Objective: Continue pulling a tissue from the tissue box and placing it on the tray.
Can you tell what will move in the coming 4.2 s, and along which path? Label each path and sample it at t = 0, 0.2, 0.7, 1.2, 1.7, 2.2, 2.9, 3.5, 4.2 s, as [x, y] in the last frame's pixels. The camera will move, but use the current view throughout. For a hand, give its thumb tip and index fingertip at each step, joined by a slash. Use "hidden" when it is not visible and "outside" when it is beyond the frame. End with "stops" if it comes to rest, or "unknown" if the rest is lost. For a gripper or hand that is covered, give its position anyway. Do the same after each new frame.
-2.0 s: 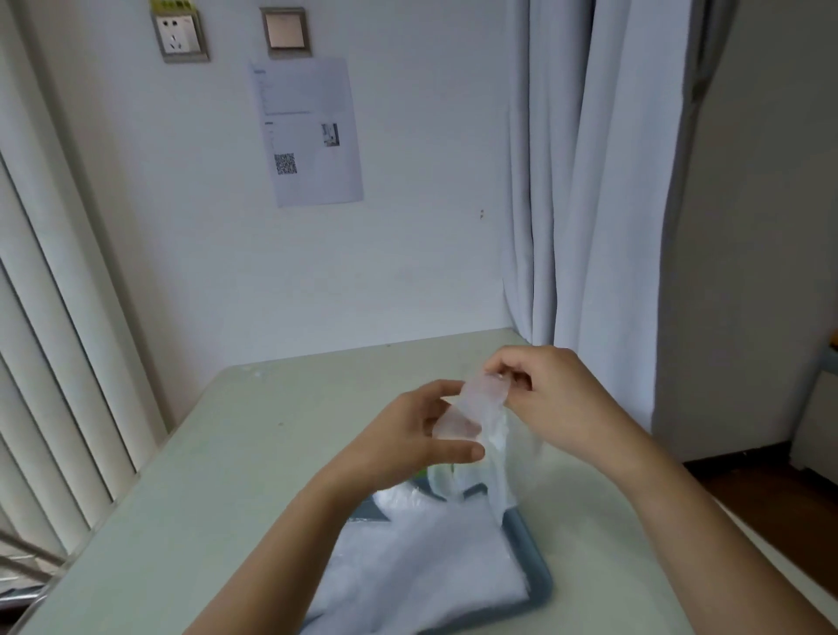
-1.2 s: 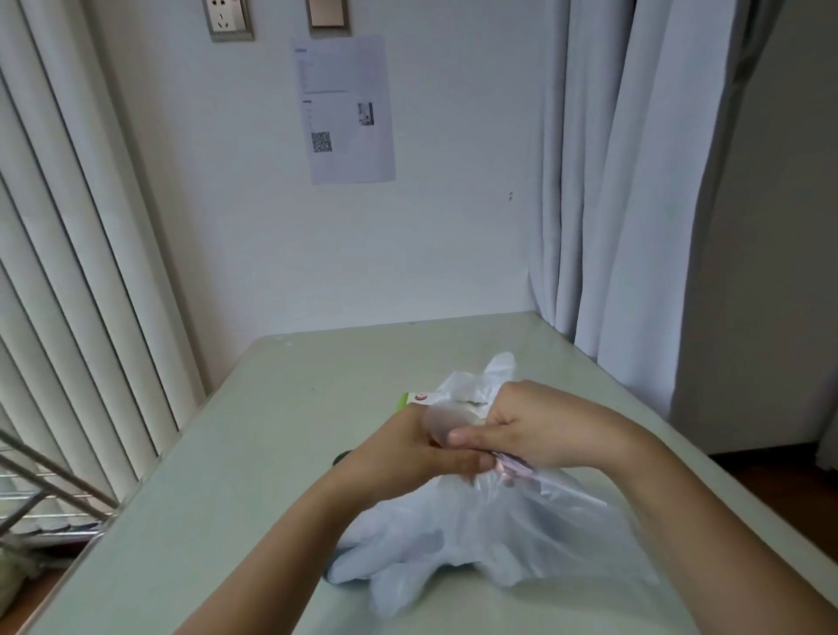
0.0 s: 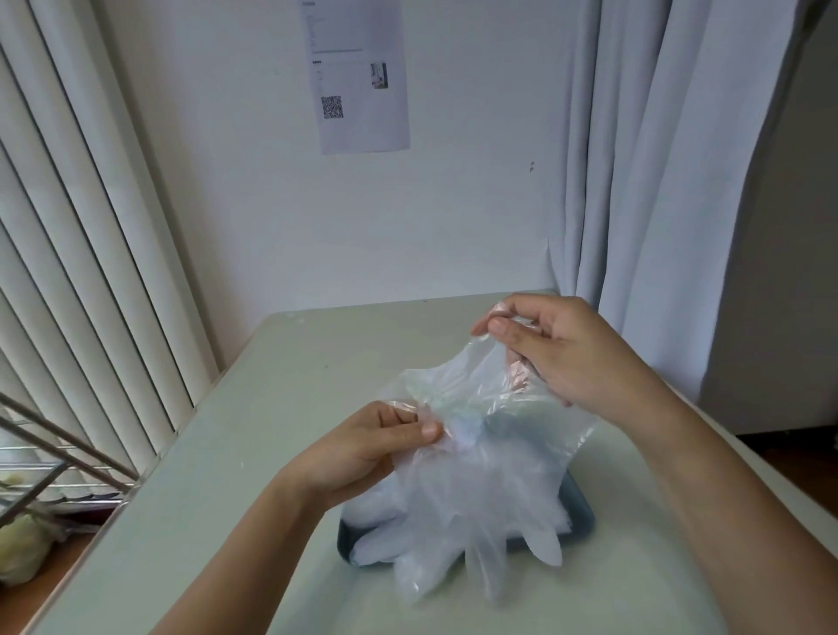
clear plastic glove: [482, 452] [456, 455] [445, 496] [446, 505] [449, 502] [447, 499] [445, 497] [456, 504] [456, 504]
left hand: [447, 425]/[453, 450] [423, 425]/[400, 444] [409, 460]/[401, 463] [365, 427]/[354, 435] [505, 504]/[471, 446] [501, 513]/[469, 445] [420, 543]/[400, 451] [434, 391]/[431, 383] [462, 358]/[462, 365]
right hand: [493, 316]/[475, 330] [487, 325]/[466, 342] [495, 417]/[487, 433] [519, 439]/[515, 453] [513, 439]/[521, 451] [481, 479]/[467, 436] [485, 495]/[510, 441] [506, 372]/[520, 367] [506, 366]/[527, 378]

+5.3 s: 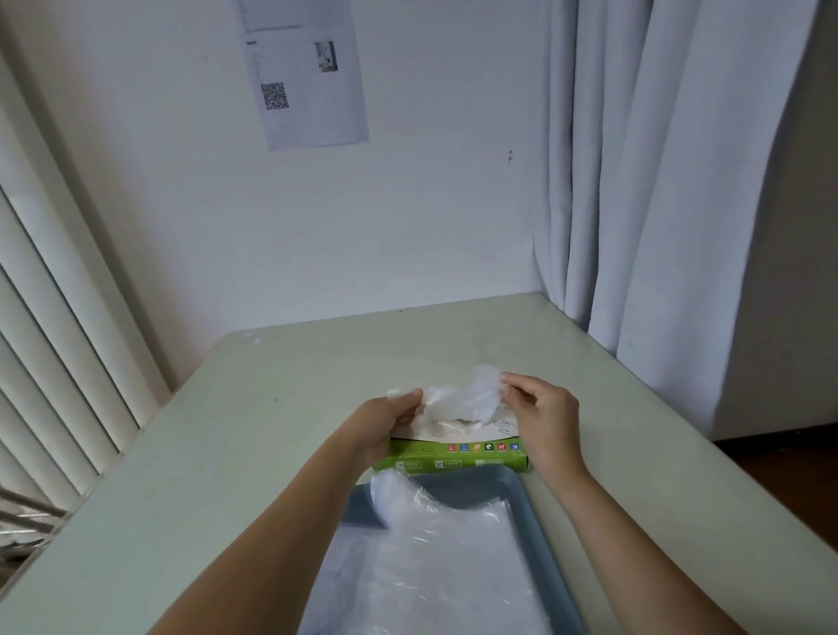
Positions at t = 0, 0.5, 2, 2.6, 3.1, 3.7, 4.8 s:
clear plastic glove: [465, 397] [469, 393] [473, 388] [467, 401] [464, 397] [484, 415] [443, 504]
left hand: [422, 396]/[421, 410] [426, 388]/[427, 397] [471, 375]/[460, 394] [455, 415]/[448, 392] [456, 472]/[450, 423] [431, 435]/[443, 400] [412, 522]/[412, 522]
right hand: [504, 391]/[497, 377] [498, 389]/[506, 378] [503, 383]/[501, 391] [501, 423]/[478, 416] [502, 414]/[483, 408] [507, 360]/[526, 361] [509, 377]/[508, 388]

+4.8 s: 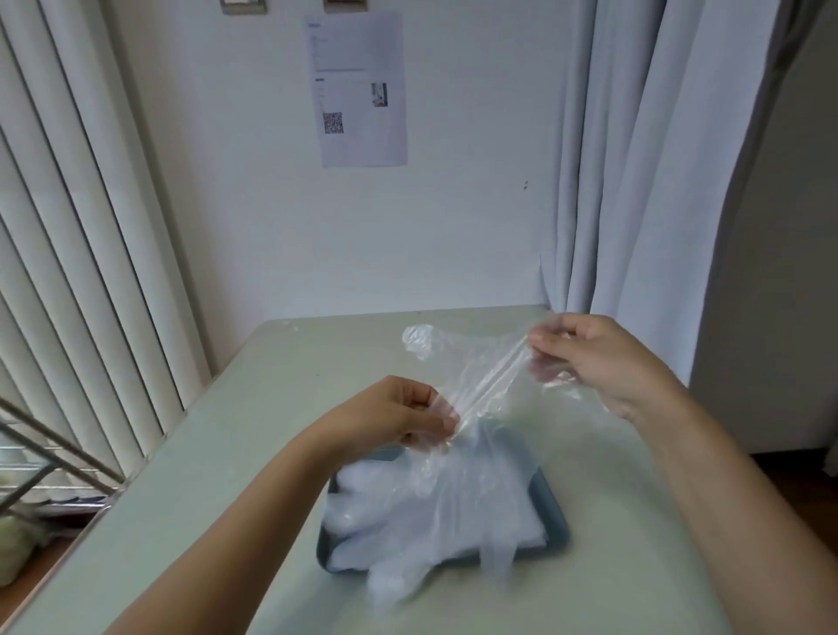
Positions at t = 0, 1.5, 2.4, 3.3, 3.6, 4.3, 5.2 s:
clear plastic glove: [478, 419] [432, 512] [424, 508] [431, 513] [443, 511] stops
left hand: [458, 427]/[457, 429] [369, 477]/[344, 467] [484, 519]/[457, 456] [374, 498]/[371, 458] [434, 409]/[425, 394] [436, 407]/[432, 411] [451, 396]/[457, 382]
right hand: [527, 338]/[526, 345] [498, 449]/[504, 463] [477, 458]/[468, 434] [472, 446]/[496, 441] [470, 418]/[481, 426] [490, 413]/[500, 409] [466, 400]/[475, 417]

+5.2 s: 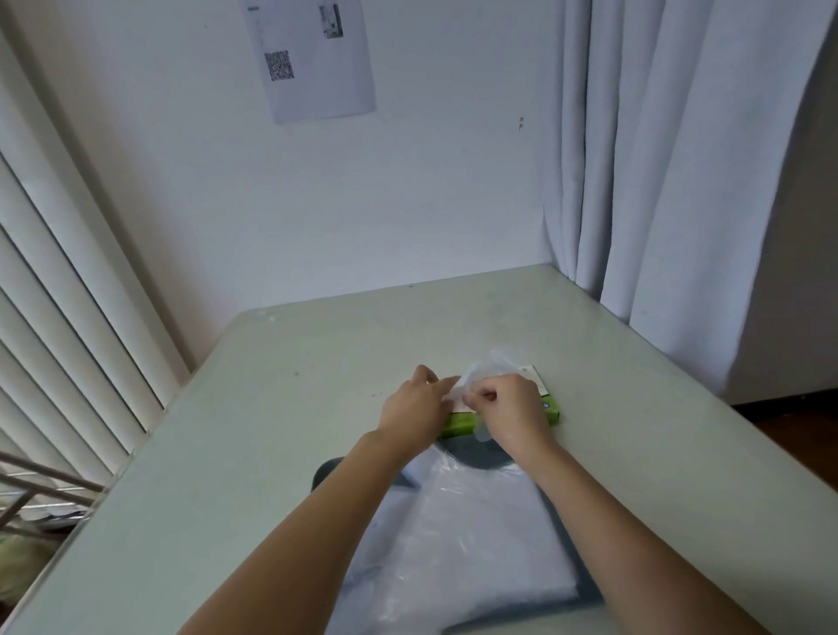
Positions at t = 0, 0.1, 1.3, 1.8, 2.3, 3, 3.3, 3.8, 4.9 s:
clear plastic glove: [482, 374] [484, 373] [570, 402] [525, 453] [460, 450] [430, 533] [431, 539] [449, 544] [427, 538]
left hand: [449, 392]/[456, 373] [448, 393]/[455, 383] [531, 453]/[494, 308] [503, 407]/[520, 405] [444, 440]/[458, 391] [361, 502]/[360, 519] [348, 527]/[341, 552] [454, 505]/[440, 443] [374, 599]/[362, 498]
right hand: [467, 397]/[479, 419] [473, 391]/[484, 412] [565, 280]/[544, 324] [474, 339]/[455, 388] [516, 440]/[486, 457] [479, 480]/[488, 485] [502, 497]/[506, 508] [495, 493]/[485, 468] [481, 539]/[494, 502]

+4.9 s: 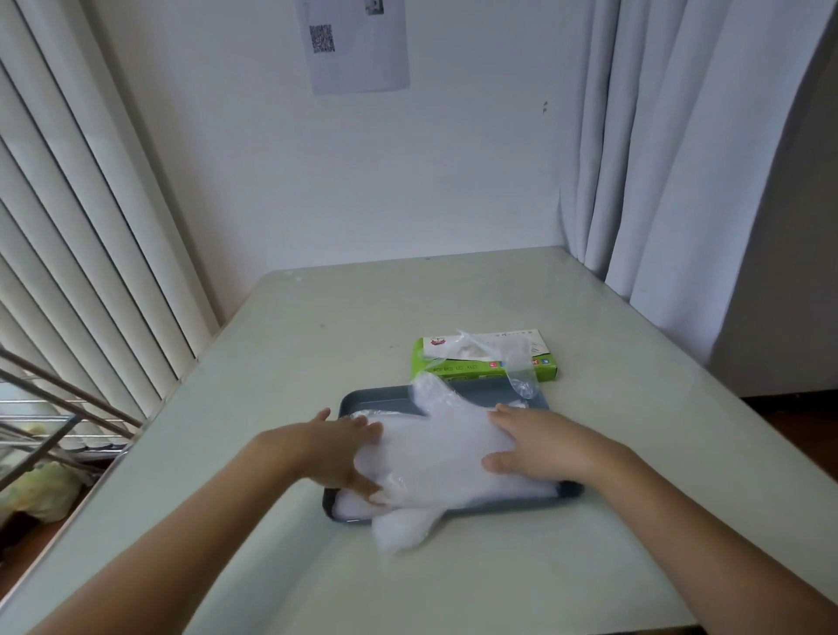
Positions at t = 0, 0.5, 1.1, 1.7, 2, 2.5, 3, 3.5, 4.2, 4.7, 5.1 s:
clear plastic glove: [504, 354] [504, 354] [494, 330] [516, 289] [536, 319] [503, 335] [500, 324] [476, 277] [520, 306] [449, 331] [447, 436]
left hand: [392, 490]/[382, 421] [449, 355]/[435, 318] [474, 365]/[452, 339] [464, 366]/[449, 339] [495, 243]/[494, 270] [487, 283]/[496, 294] [457, 270]/[463, 292] [390, 267]/[405, 280] [416, 222]/[413, 237] [400, 313]/[406, 323] [427, 389]/[414, 401]
right hand: [481, 456]/[494, 433] [534, 363]/[527, 313] [508, 301]/[505, 328] [516, 193]/[512, 232] [496, 225]/[507, 260] [543, 311]/[533, 310] [512, 298]/[545, 301] [564, 254]/[555, 260] [502, 237]/[512, 252] [491, 255]/[487, 270] [512, 384]/[514, 402]

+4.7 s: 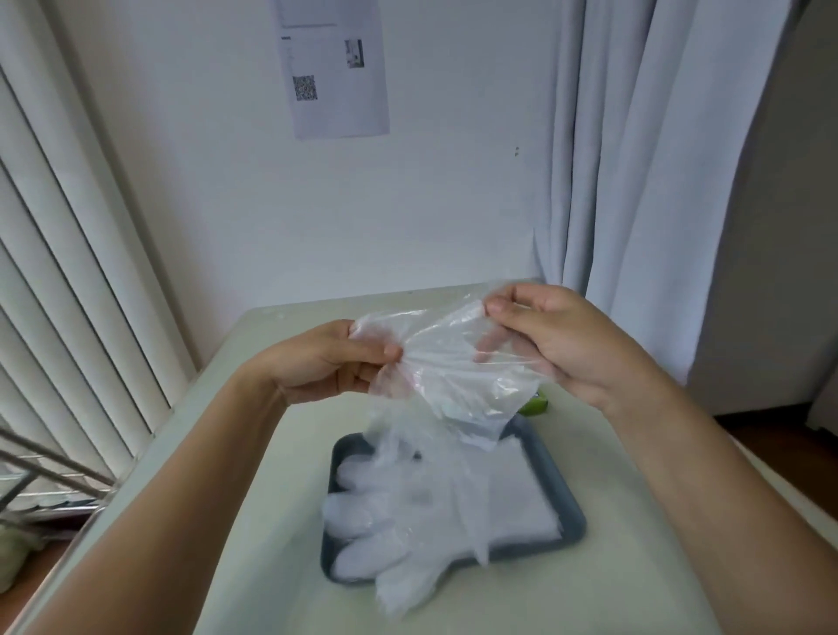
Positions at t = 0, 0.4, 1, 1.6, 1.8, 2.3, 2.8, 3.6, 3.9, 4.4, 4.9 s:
clear plastic glove: [452, 380] [445, 480] [450, 509] [449, 499] [443, 498] [444, 503] [444, 503] [444, 503] [444, 503] [444, 503] hidden
clear plastic glove: hidden [416, 387] [416, 387] [416, 387] [416, 387] [416, 387] [419, 374] [527, 323] hidden [312, 585] [439, 508]
left hand: [403, 363]/[406, 370] [423, 431]/[410, 444] [474, 462]/[461, 419] [477, 527]/[443, 447] [436, 543]/[422, 447] [377, 372]/[362, 389] [387, 363]/[388, 371] [435, 308]/[430, 311] [392, 319]/[399, 330] [336, 351]/[342, 364] [411, 427]/[411, 435]
right hand: [487, 302]/[484, 317] [507, 422]/[510, 440] [514, 442]/[518, 453] [478, 487]/[483, 439] [493, 490]/[511, 484] [532, 389]/[539, 388] [534, 391]/[540, 389] [511, 338]/[481, 323] [484, 354]/[455, 315] [419, 365]/[412, 389] [486, 419]/[504, 450]

